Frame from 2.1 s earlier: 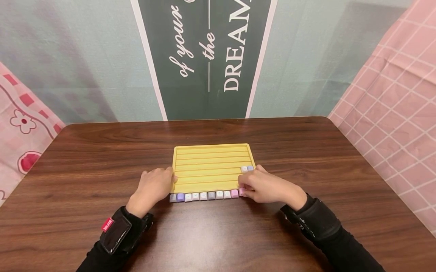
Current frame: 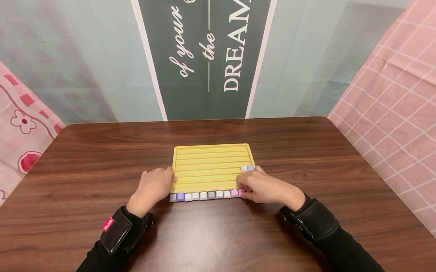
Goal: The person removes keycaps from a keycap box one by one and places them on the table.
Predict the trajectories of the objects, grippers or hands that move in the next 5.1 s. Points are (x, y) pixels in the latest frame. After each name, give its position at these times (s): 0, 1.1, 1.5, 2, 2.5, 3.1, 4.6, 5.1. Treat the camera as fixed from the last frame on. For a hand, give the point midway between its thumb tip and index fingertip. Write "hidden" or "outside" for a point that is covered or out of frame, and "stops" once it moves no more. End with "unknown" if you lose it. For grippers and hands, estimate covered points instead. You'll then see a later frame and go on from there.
right hand: (247, 197) (246, 186) (245, 179) (247, 172) stops

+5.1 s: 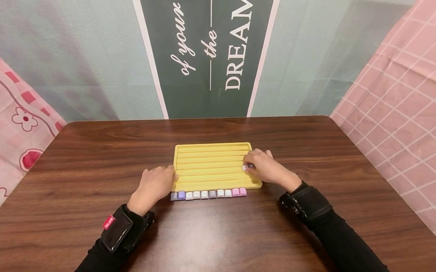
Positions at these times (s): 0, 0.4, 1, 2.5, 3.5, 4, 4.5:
white keycap: (245, 168) (245, 168) (244, 167) (249, 178) (250, 186) (251, 191) (251, 193)
right hand: (250, 171) (250, 171) (248, 171) (253, 181) (256, 190) (257, 195) (258, 197)

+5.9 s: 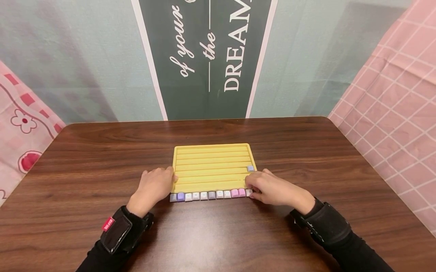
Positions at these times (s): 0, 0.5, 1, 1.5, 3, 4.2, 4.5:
right hand: (257, 196) (257, 196) (257, 196) (257, 195) (257, 170) stops

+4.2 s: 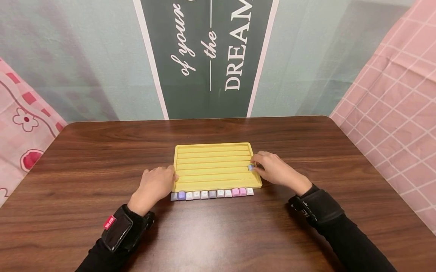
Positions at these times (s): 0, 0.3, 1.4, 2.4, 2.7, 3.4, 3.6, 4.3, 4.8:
light blue keycap: (251, 167) (251, 167) (251, 168) (252, 169) (253, 170) (254, 177) (255, 178) (257, 181) (258, 186)
right hand: (257, 169) (256, 169) (256, 170) (257, 171) (257, 173) (260, 180) (260, 182) (263, 185) (264, 191)

